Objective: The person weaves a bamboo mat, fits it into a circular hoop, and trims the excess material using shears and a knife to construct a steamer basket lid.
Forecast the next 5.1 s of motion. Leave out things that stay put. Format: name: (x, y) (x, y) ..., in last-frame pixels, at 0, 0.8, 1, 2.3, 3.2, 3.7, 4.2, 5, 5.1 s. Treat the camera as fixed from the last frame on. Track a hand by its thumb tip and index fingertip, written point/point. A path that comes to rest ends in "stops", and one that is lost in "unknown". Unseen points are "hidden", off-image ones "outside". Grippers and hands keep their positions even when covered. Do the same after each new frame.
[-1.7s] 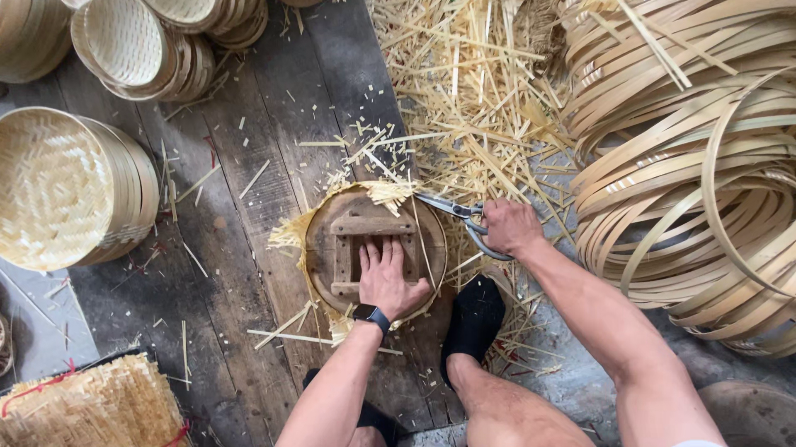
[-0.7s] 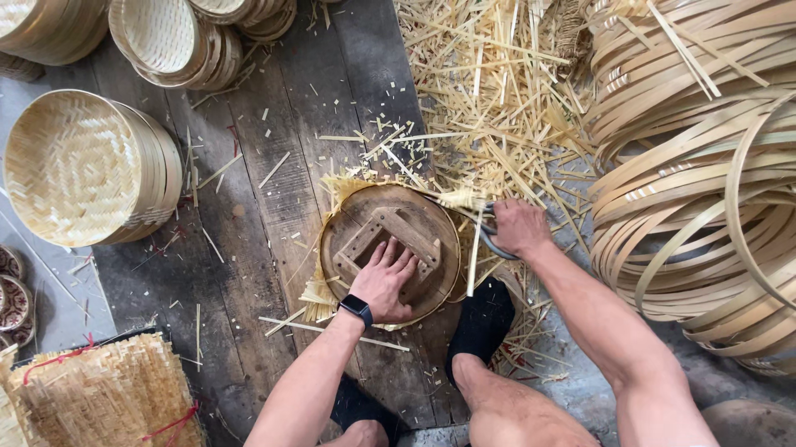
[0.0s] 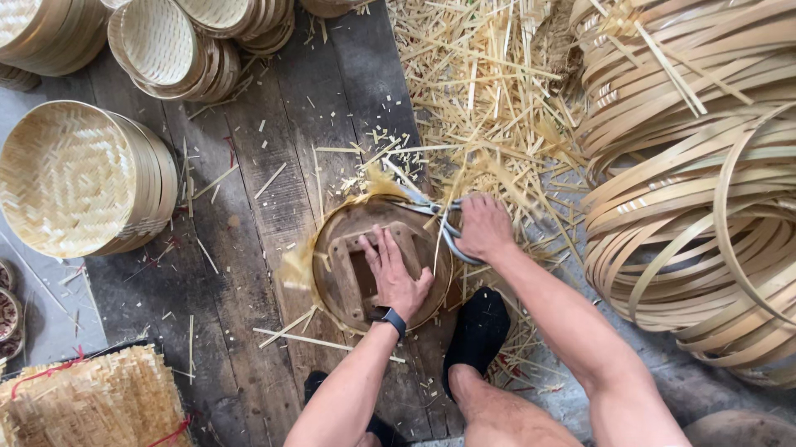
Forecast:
large metal shears: (444, 217) (457, 223) (439, 217) (467, 228) (469, 231) (455, 226) (455, 201) (517, 204) (517, 204)
left hand: (427, 266)/(380, 226) (402, 304)/(408, 246) (397, 305)/(406, 248) (409, 299)/(390, 244) (406, 282)/(366, 231) (413, 278)/(380, 230) (415, 281)/(381, 232) (423, 207)/(410, 202) (423, 207)/(410, 204)
right hand: (462, 228)/(476, 209) (469, 227)/(484, 212) (461, 219)/(472, 213) (479, 209)/(481, 211) (473, 239)/(486, 222) (493, 205)/(478, 215) (470, 208)/(478, 213) (439, 254)/(445, 254) (441, 254)/(443, 255)

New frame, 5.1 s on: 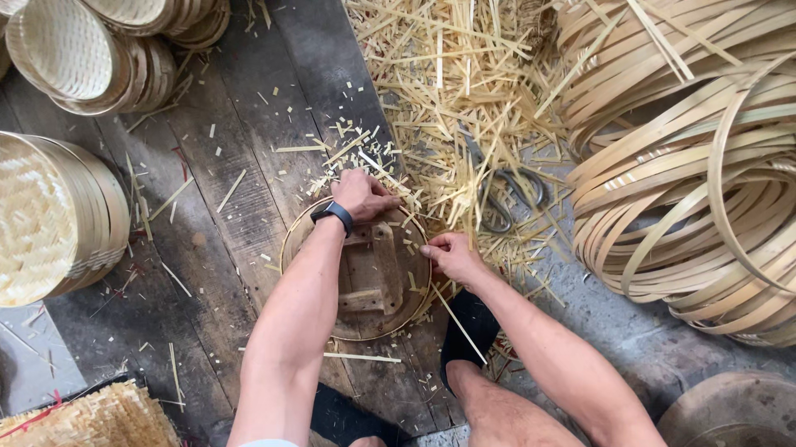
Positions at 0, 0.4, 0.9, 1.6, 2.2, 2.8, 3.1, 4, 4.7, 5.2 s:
round wooden mold with handle: (357, 267) (357, 267) (355, 264) (364, 260) (363, 258) (339, 252) (370, 253) (356, 256) stops
round woven bamboo lid: (356, 267) (358, 264) (357, 262) (366, 258) (362, 258) (320, 243) (358, 236) (337, 238) (192, 178) outside
left hand: (399, 202)/(385, 198) (373, 183)/(359, 191) (295, 232)/(291, 231) (302, 299)/(304, 305) (353, 329)/(360, 330) (302, 317)/(281, 311) (300, 324)/(293, 279) (229, 237)/(232, 235) (218, 286)/(223, 267) (72, 283)/(67, 260)
right hand: (423, 248)/(427, 247) (428, 241)/(432, 239) (438, 307)/(442, 292) (447, 244)/(455, 224) (428, 278)/(432, 274) (333, 257)/(335, 242) (377, 276)/(372, 251) (442, 273)/(426, 271) (432, 293)/(434, 288) (439, 290)/(442, 287)

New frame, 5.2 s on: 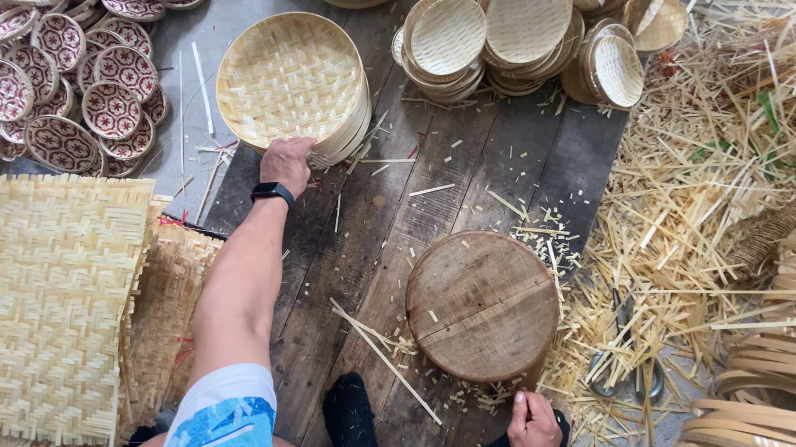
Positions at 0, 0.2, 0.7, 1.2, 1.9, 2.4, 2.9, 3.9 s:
square woven bamboo mat: (65, 308) (65, 308) (65, 308) (25, 323) (417, 245) (493, 301) (501, 299) (477, 284)
left hand: (300, 157)/(314, 141) (304, 160)/(316, 143) (277, 186)/(252, 138) (88, 304)/(89, 304) (422, 351)/(433, 337) (433, 284)/(395, 255) (427, 291)/(417, 293) (423, 281)/(414, 271)
right hand: (520, 392)/(521, 392) (520, 392)/(522, 392) (527, 402)/(528, 400) (529, 411)/(529, 410) (564, 397)/(543, 384) (556, 351)/(562, 343) (478, 347)/(495, 311) (681, 407)/(721, 399)

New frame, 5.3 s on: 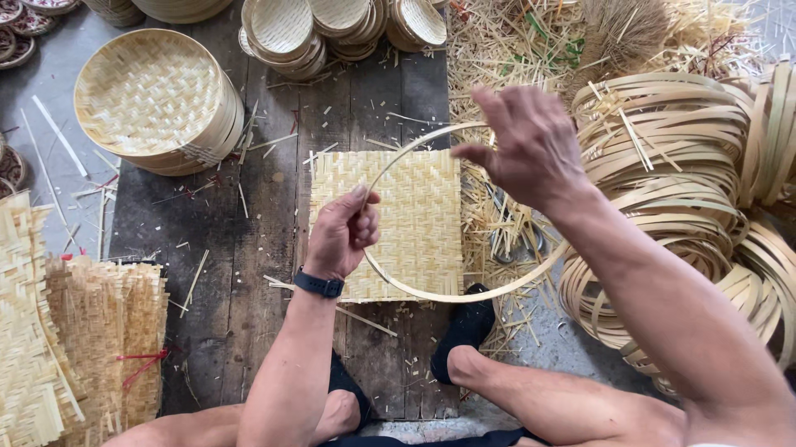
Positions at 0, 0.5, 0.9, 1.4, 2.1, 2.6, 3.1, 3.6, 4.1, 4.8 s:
thin bamboo hoop: (463, 211) (448, 242) (443, 231) (410, 207) (388, 209) (388, 225) (389, 225) (392, 238) (393, 228) (400, 223)
left hand: (357, 188)/(371, 202) (369, 177)/(373, 207) (346, 184)/(352, 212) (308, 180)/(323, 198) (314, 201)/(310, 200) (327, 231)/(319, 223) (329, 232)/(321, 226) (330, 239)/(324, 234) (391, 172)/(389, 160) (395, 156)/(395, 151)
right hand: (465, 159)/(497, 107) (443, 167)/(477, 181) (487, 143)/(495, 165) (513, 170)/(496, 202) (456, 203)/(461, 196) (449, 217)/(455, 210) (452, 219)/(456, 214) (457, 230)/(461, 225) (365, 298)/(366, 256) (371, 261)/(365, 252)

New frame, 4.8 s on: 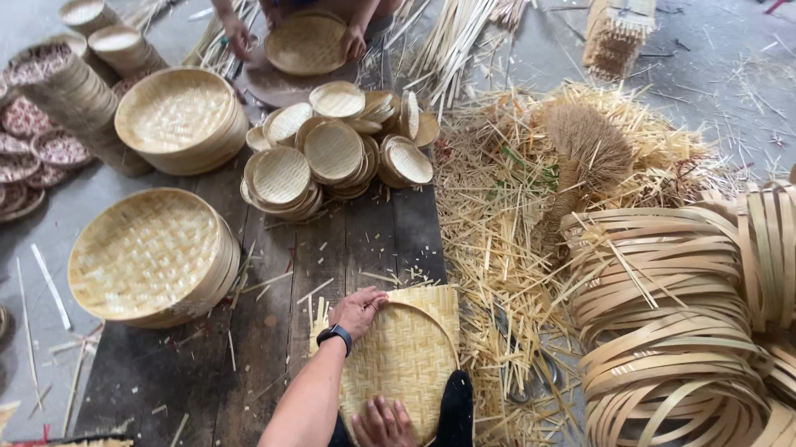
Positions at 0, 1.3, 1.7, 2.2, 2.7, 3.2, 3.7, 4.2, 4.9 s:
large metal shears: (522, 360) (522, 360) (522, 360) (522, 360) (522, 360) (522, 360) (522, 360) (487, 354) (502, 372)
round wooden mold with handle: hidden (382, 358) (382, 358) (382, 358) (370, 370) (388, 369) (389, 381) (377, 371) (382, 369)
square woven bamboo mat: (388, 363) (385, 355) (378, 365) (371, 349) (369, 368) (385, 364) (387, 380) (377, 369) (383, 369)
thin bamboo hoop: (392, 370) (384, 356) (377, 367) (370, 350) (369, 370) (386, 372) (388, 383) (375, 373) (381, 371)
left hand: (384, 300)/(384, 293) (348, 293)/(333, 307) (327, 308)/(325, 320) (290, 357)/(284, 362) (292, 349)/(304, 362) (289, 340)/(325, 352) (423, 363)/(372, 343) (411, 398)/(393, 343) (414, 401)/(391, 348)
right hand: (361, 421)/(355, 411) (430, 290)/(425, 319) (430, 304)/(429, 319) (496, 341)/(515, 341) (441, 338)/(432, 356) (474, 334)/(442, 339) (492, 384)/(509, 369) (504, 360)/(506, 356) (497, 400)/(505, 395)

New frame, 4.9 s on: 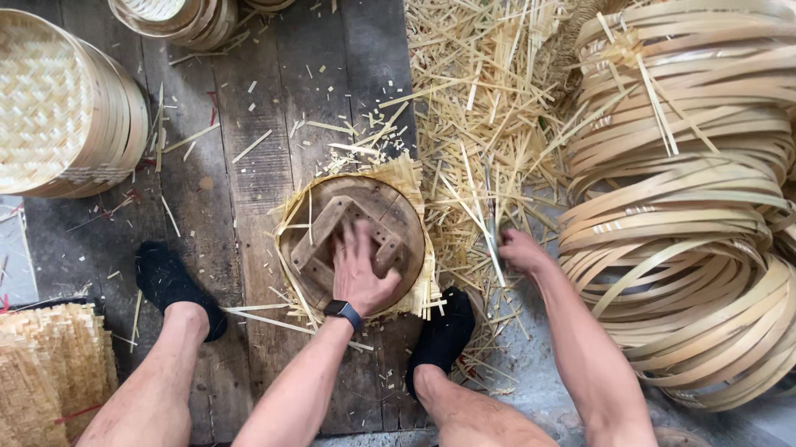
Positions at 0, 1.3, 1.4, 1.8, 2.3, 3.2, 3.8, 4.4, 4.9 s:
large metal shears: (495, 230) (450, 246) (440, 240) (436, 232) (426, 224) (433, 230) (428, 228) (414, 214) (403, 226)
round wooden mold with handle: (352, 246) (340, 250) (341, 251) (343, 252) (346, 253) (339, 256) (340, 251) (349, 252) (334, 250)
square woven bamboo mat: (354, 243) (341, 253) (342, 254) (343, 254) (346, 255) (335, 258) (335, 251) (345, 252) (332, 247)
thin bamboo hoop: (352, 246) (341, 250) (342, 251) (343, 252) (346, 253) (338, 256) (339, 252) (349, 252) (333, 250)
left hand: (391, 273)/(363, 220) (396, 257)/(347, 226) (396, 257)/(349, 226) (395, 273)/(355, 226) (383, 291)/(361, 231) (384, 252)/(322, 219) (384, 257)/(350, 213) (382, 282)/(378, 227) (384, 245)/(339, 223)
right hand: (487, 255)/(496, 247) (449, 248)/(466, 249) (435, 243)/(458, 239) (436, 240)/(459, 223) (437, 232)/(447, 214) (438, 232)/(455, 219) (429, 234)/(450, 216) (438, 224)/(442, 206) (423, 232)/(435, 215)

